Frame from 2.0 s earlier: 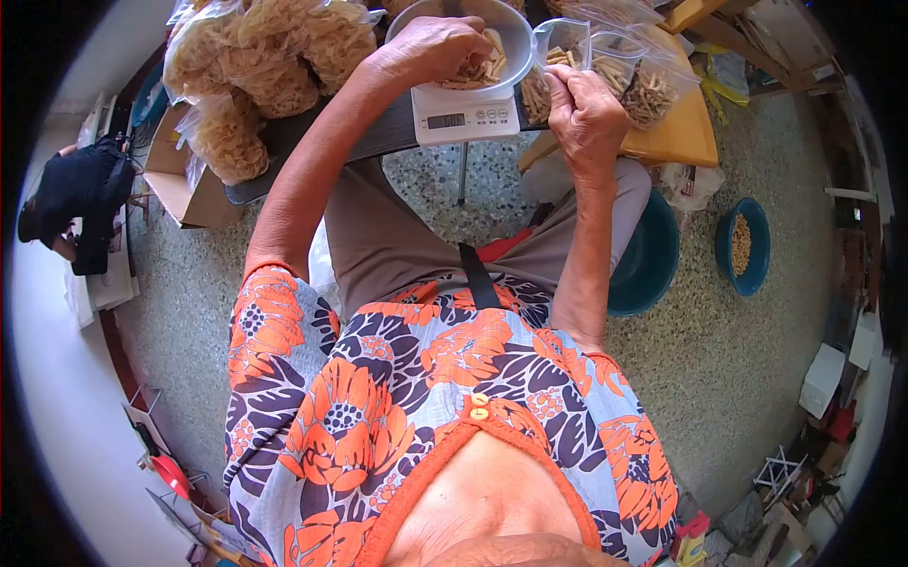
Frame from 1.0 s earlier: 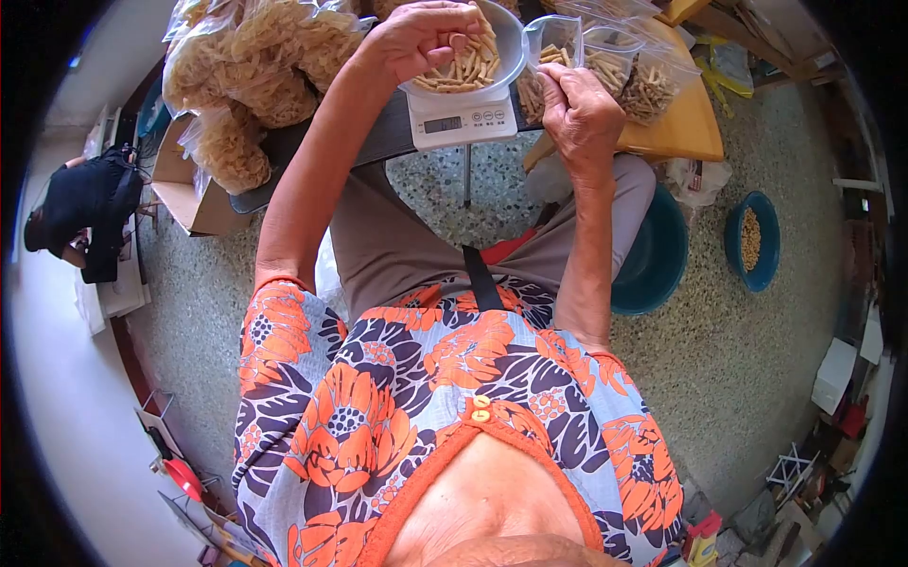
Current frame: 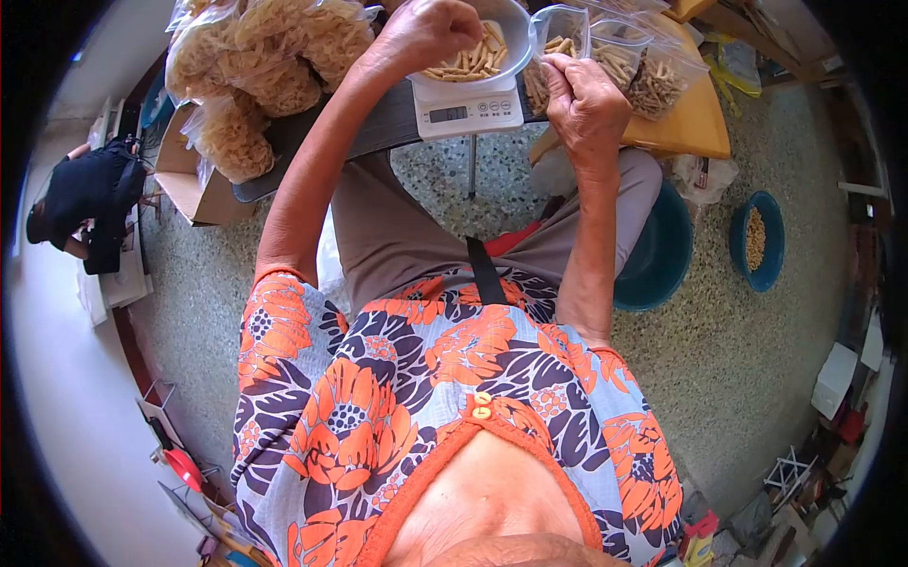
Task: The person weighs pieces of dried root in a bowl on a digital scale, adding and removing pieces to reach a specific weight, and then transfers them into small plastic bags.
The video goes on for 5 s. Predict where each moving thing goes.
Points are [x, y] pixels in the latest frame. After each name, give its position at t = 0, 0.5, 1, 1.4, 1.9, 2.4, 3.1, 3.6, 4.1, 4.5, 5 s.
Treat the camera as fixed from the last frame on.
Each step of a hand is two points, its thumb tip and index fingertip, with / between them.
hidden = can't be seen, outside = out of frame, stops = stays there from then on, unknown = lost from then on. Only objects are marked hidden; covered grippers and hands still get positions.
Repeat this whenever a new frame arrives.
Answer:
dried root stick: hidden hidden [496, 23] [551, 20] hidden hidden hidden hidden hidden hidden hidden
dried root stick: hidden hidden hidden hidden hidden hidden [482, 19] [542, 3] hidden hidden hidden
left hand: [466, 36]/[467, 33] [472, 65]/[456, 64] [482, 9]/[485, 26] [531, 5]/[533, 11] [457, 53]/[458, 48] [446, 64]/[443, 60] [468, 28]/[470, 30] [532, 6]/[531, 9] [473, 14]/[471, 11] [436, 61]/[434, 55] [440, 52]/[447, 48]
right hand: [546, 65]/[551, 55] [543, 64]/[549, 55] [542, 65]/[546, 54] [542, 67]/[549, 56] [541, 67]/[546, 55] [559, 64]/[561, 54] stops

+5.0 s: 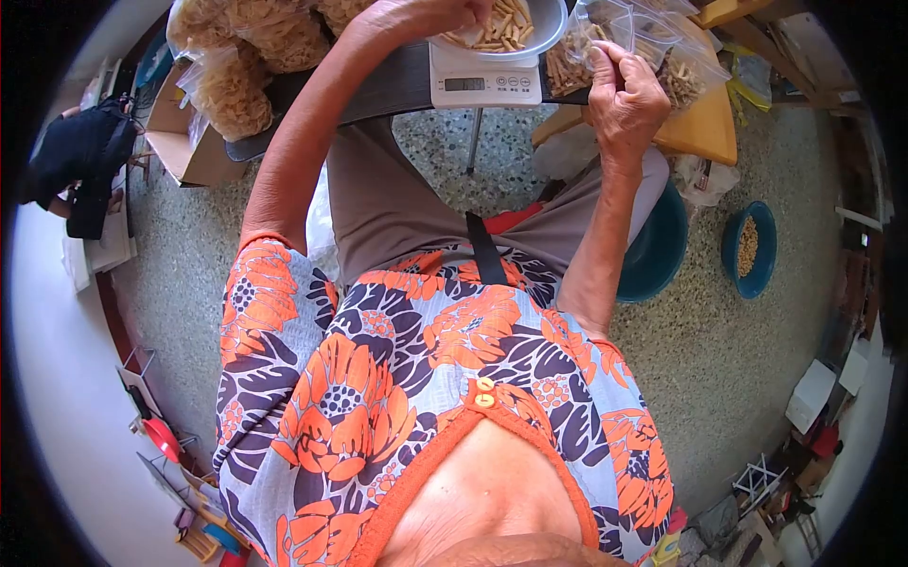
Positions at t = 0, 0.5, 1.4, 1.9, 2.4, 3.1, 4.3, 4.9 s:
small clear zip bag of dried roots: [583, 48] [590, 45] [590, 46] [589, 45] [592, 43] [592, 45] [585, 48] [616, 49]
left hand: [466, 21]/[473, 18] [578, 3]/[573, 3] [481, 20]/[487, 23] [487, 22]/[494, 23] [486, 23]/[493, 25] outside [480, 180]/[473, 170] [508, 175]/[501, 152]
right hand: [595, 48]/[600, 41] [590, 50]/[596, 42] [592, 53]/[598, 45] [593, 52]/[597, 45] [594, 54]/[599, 46] [594, 54]/[601, 46] [605, 54]/[611, 52] [629, 55]/[634, 53]

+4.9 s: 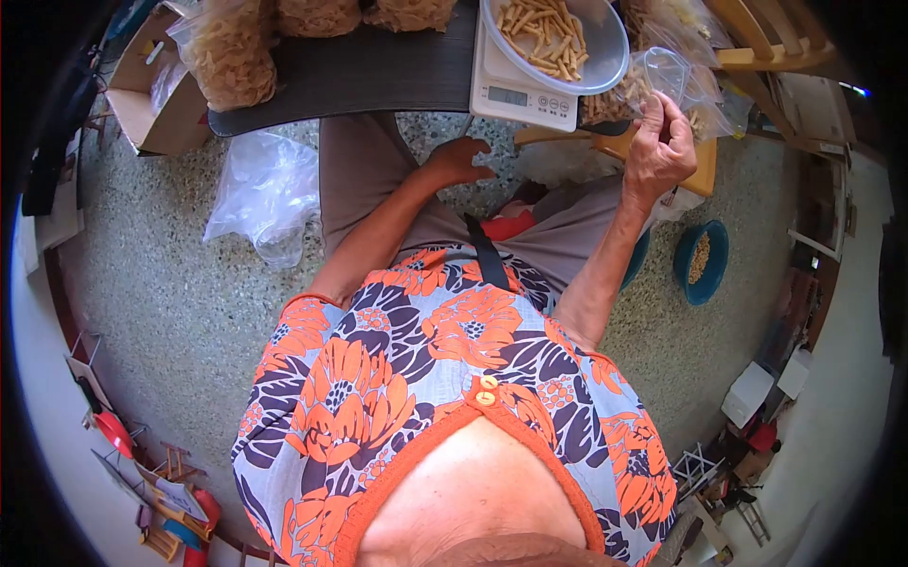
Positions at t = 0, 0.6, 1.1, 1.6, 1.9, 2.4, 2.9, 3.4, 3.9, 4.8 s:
small clear zip bag of dried roots: [638, 88] [659, 89] [663, 94] [640, 87] [641, 94] [643, 94] [638, 93] [641, 95] [637, 95] [630, 94]
left hand: [492, 174]/[486, 151] [485, 191]/[480, 173] [485, 195]/[481, 177] [469, 193]/[466, 171] [482, 197]/[483, 165] [489, 172]/[494, 153] [485, 175]/[485, 157] [478, 179]/[481, 162] [518, 200]/[513, 188] [512, 61]/[523, 49]
right hand: [650, 97]/[654, 95] [659, 95]/[662, 94] [668, 102]/[670, 101] [651, 98]/[654, 95] [646, 104]/[650, 102] [640, 108]/[645, 106] [632, 107]/[637, 106] [632, 107]/[638, 104] [633, 107]/[638, 105] [616, 104]/[622, 101]

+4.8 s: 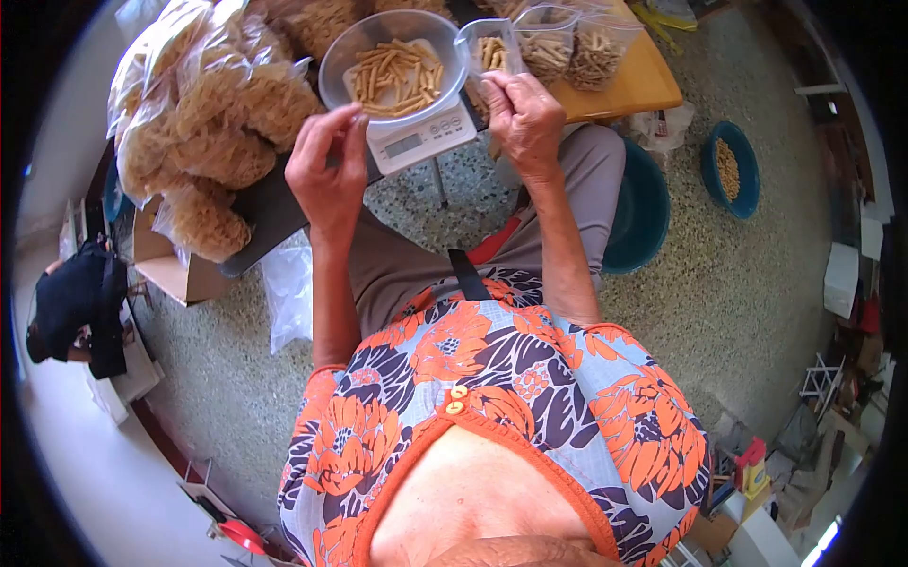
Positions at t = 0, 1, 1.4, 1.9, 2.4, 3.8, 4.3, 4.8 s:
left hand: [361, 122]/[359, 108] [351, 66]/[346, 69] [365, 80]/[353, 80] [375, 80]/[364, 78] [359, 70]/[355, 71] [381, 29]/[390, 32] [466, 26]/[464, 24] [373, 52]/[367, 50]

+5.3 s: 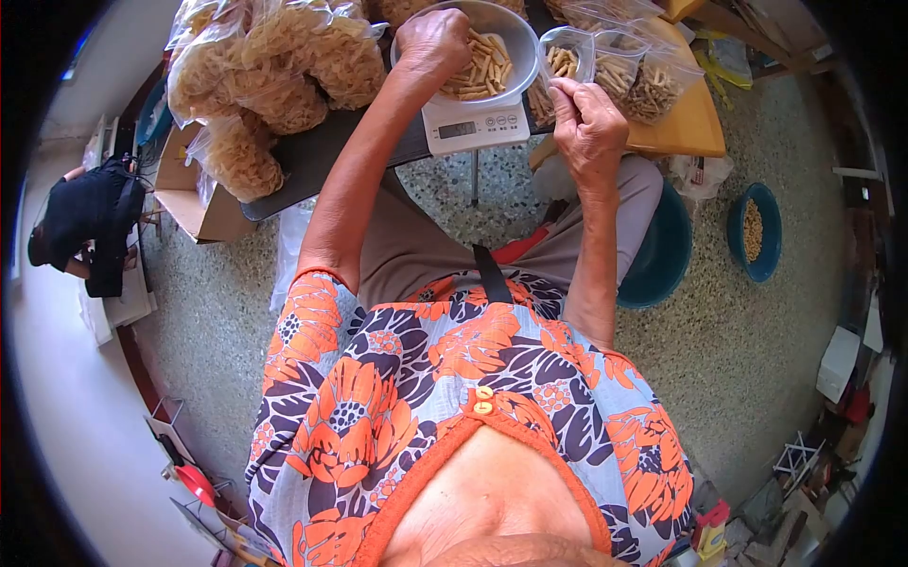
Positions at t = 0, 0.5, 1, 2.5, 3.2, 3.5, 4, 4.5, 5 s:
dried root stick: hidden hidden hidden hidden hidden hidden hidden [500, 40] [565, 60]
left hand: [460, 38]/[450, 36] [492, 18]/[498, 22] [552, 31]/[546, 28] [492, 25]/[494, 35] [502, 16]/[505, 17] [446, 43]/[437, 41] [443, 42]/[439, 39] [488, 45]/[477, 47] [564, 49]/[559, 50]

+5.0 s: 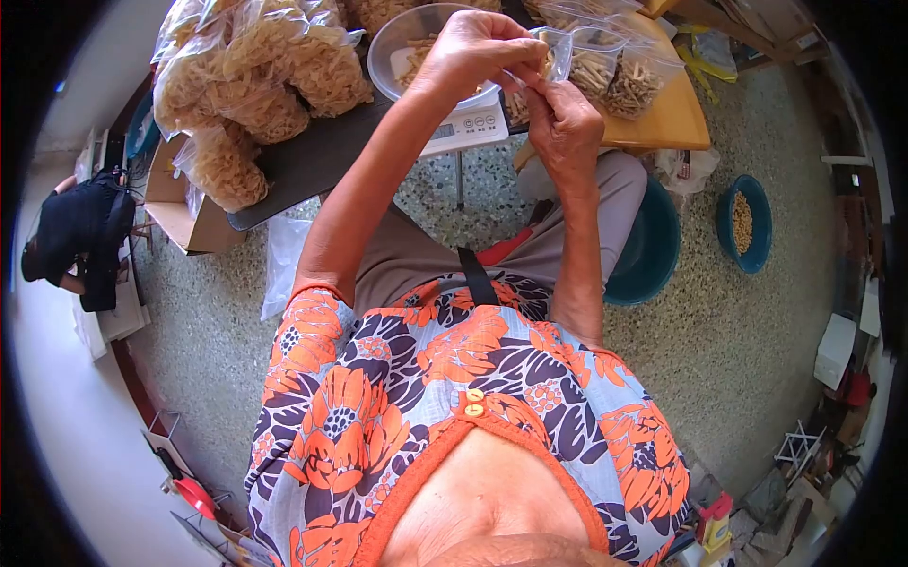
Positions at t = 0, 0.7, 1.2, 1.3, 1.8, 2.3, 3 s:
left hand: [543, 49]/[539, 50] [431, 38]/[429, 39] [428, 46]/[423, 43] [428, 45]/[422, 43] [476, 20]/[481, 25] [537, 36]/[535, 36] [466, 75]/[480, 74]

